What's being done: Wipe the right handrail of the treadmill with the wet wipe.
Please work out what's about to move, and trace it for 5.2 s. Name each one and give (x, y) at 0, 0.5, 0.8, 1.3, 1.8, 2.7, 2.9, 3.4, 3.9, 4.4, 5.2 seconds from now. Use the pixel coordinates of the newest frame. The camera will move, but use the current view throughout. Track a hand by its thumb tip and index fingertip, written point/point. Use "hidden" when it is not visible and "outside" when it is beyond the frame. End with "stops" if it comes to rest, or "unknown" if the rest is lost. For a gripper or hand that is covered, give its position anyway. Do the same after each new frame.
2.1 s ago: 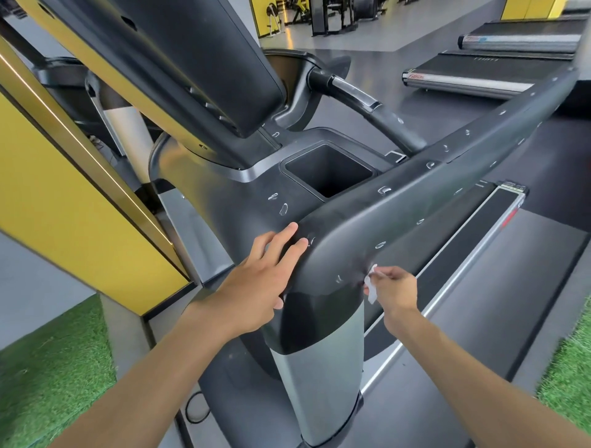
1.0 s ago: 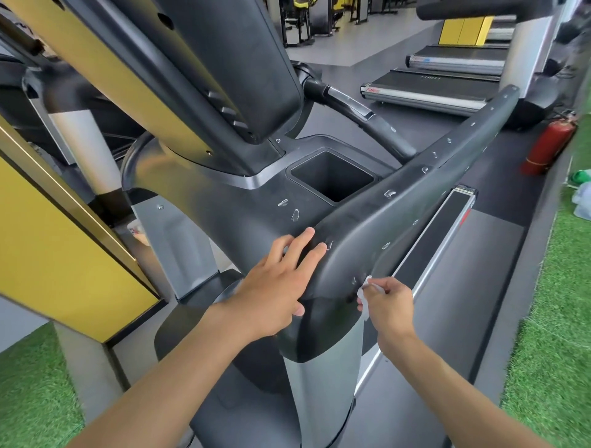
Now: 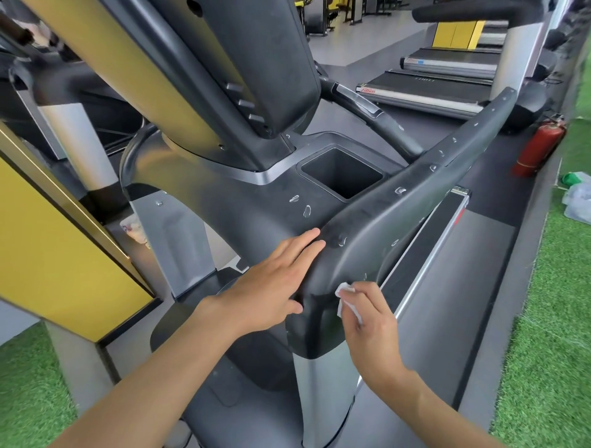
white wet wipe: (345, 297) (319, 287) (300, 280) (311, 277) (343, 287) (376, 296) (385, 279) (386, 271) (387, 273) (379, 279) (355, 279)
left hand: (305, 303)/(321, 236) (304, 307)/(318, 235) (277, 288)/(313, 233) (278, 278)/(315, 233) (318, 273)/(320, 241) (322, 281)/(316, 246) (322, 281)/(317, 245) (325, 277)/(319, 243) (323, 280)/(316, 245) (325, 276)/(318, 242) (325, 282)/(317, 231)
right hand: (348, 300)/(339, 292) (332, 300)/(317, 296) (322, 299)/(307, 295) (329, 285)/(315, 283) (354, 296)/(340, 284) (377, 292)/(379, 283) (388, 272)/(391, 275) (389, 276)/(381, 278) (386, 269)/(379, 272) (376, 286)/(366, 279) (359, 281)/(351, 276)

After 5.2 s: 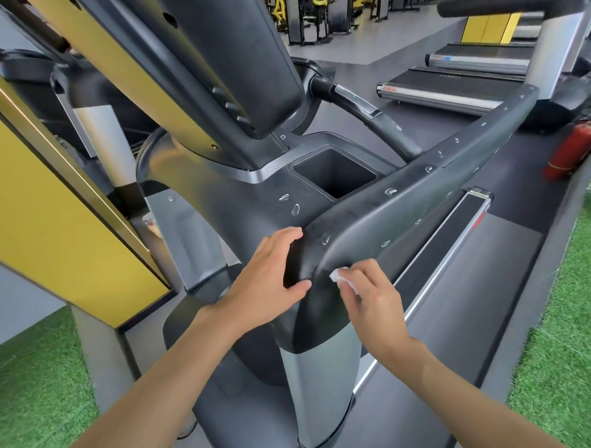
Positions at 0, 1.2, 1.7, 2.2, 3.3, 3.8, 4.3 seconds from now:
white wet wipe: (339, 277) (281, 262) (302, 265) (333, 267) (380, 269) (379, 269) (377, 262)
left hand: (308, 279)/(302, 229) (300, 293)/(288, 230) (302, 277)/(297, 237) (320, 267)/(308, 236) stops
right hand: (343, 279)/(335, 274) (310, 283)/(293, 269) (331, 275)/(312, 265) (341, 278)/(330, 266) (388, 269)/(381, 271) (383, 265)/(378, 267) (375, 263)/(366, 259)

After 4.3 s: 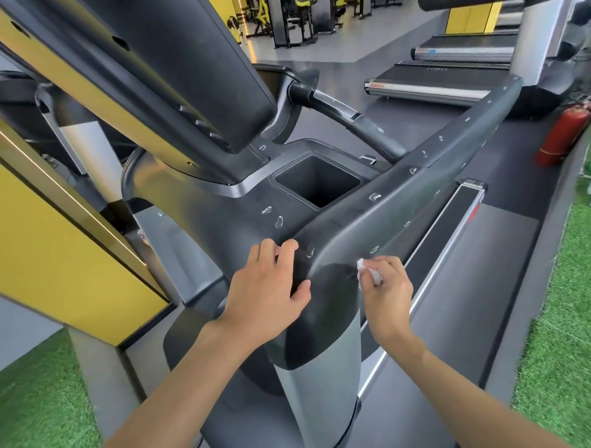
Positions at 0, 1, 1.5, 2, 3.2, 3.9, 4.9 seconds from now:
white wet wipe: (366, 271) (306, 265) (284, 249) (303, 255) (354, 268) (372, 272) (364, 264)
left hand: (307, 280)/(292, 247) (306, 281)/(280, 236) (302, 284)/(270, 233) (305, 284)/(279, 236) (319, 256)/(316, 236) (319, 256)/(316, 234) (319, 256)/(312, 230)
right hand: (364, 271)/(354, 268) (318, 274)/(313, 268) (303, 267)/(296, 264) (324, 263)/(317, 261) (352, 264)/(345, 261) (376, 272)/(370, 273) (362, 258)/(356, 256)

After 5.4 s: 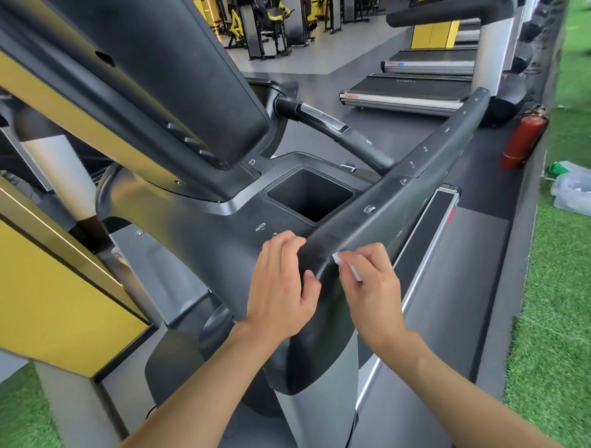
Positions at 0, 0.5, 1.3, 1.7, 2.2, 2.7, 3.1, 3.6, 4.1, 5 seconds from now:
white wet wipe: (344, 264) (301, 252) (320, 248) (349, 265) (366, 278) (369, 283) (368, 283) (370, 277) (374, 268) (340, 234)
left hand: (307, 269)/(303, 239) (290, 271)/(295, 242) (302, 263)/(310, 250) (316, 255)/(319, 244) (319, 254)/(321, 245) (319, 255)/(320, 245) (318, 255)/(320, 244) (319, 254)/(320, 244) (319, 254)/(320, 244) (316, 256)/(314, 237)
right hand: (339, 265)/(336, 256) (316, 266)/(314, 264) (338, 261)/(325, 249) (350, 267)/(344, 259) (365, 275)/(358, 273) (374, 283)/(368, 283) (373, 279)/(368, 281) (373, 271)/(366, 272) (374, 264)/(365, 266) (348, 240)/(347, 242)

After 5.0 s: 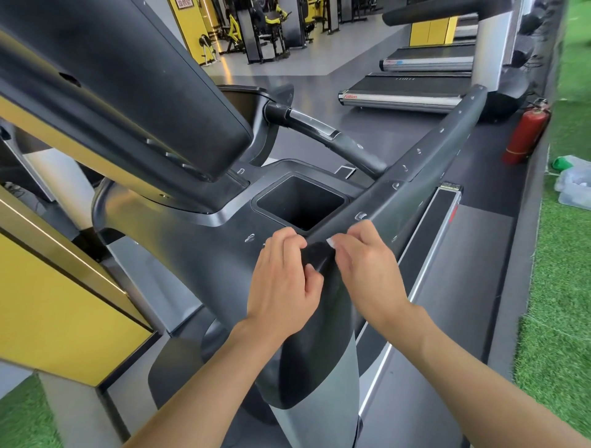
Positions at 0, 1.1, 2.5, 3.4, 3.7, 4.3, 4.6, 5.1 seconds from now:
white wet wipe: (331, 243) (340, 251) (364, 289) (371, 277) (368, 276) (372, 264) (362, 259) (347, 245)
left hand: (306, 267)/(303, 247) (320, 253)/(320, 245) (322, 254)/(321, 244) (321, 255)/(322, 244) (321, 255)/(322, 246) (322, 254)/(322, 246) (322, 255)/(321, 245) (321, 255)/(321, 238)
right hand: (339, 250)/(337, 251) (345, 254)/(337, 252) (370, 287)/(365, 290) (372, 274)/(364, 276) (371, 273)/(363, 277) (372, 263)/(363, 262) (362, 256)/(356, 251) (353, 249)/(347, 239)

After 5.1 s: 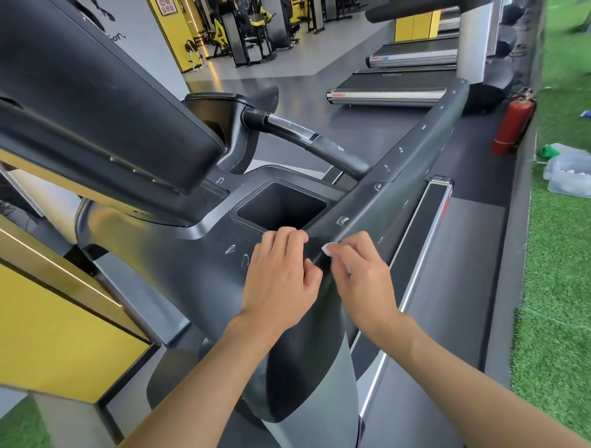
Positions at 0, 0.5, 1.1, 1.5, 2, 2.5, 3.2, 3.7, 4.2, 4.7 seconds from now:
white wet wipe: (330, 250) (309, 236) (336, 220) (378, 251) (360, 280) (363, 277) (367, 249) (348, 241) (309, 246) (315, 234)
left hand: (303, 263)/(302, 245) (291, 263)/(294, 243) (290, 261)/(294, 247) (294, 261)/(299, 250) (314, 257)/(308, 248) (312, 254)/(309, 245) (314, 254)/(310, 242) (308, 257)/(306, 235) (296, 257)/(298, 227) (305, 260)/(302, 241)
right hand: (336, 255)/(329, 245) (331, 245)/(315, 245) (349, 221)/(327, 198) (368, 251)/(369, 234) (364, 278)/(357, 287) (366, 284)/(358, 280) (365, 254)/(354, 248) (347, 247)/(339, 234) (321, 243)/(308, 247) (330, 232)/(315, 234)

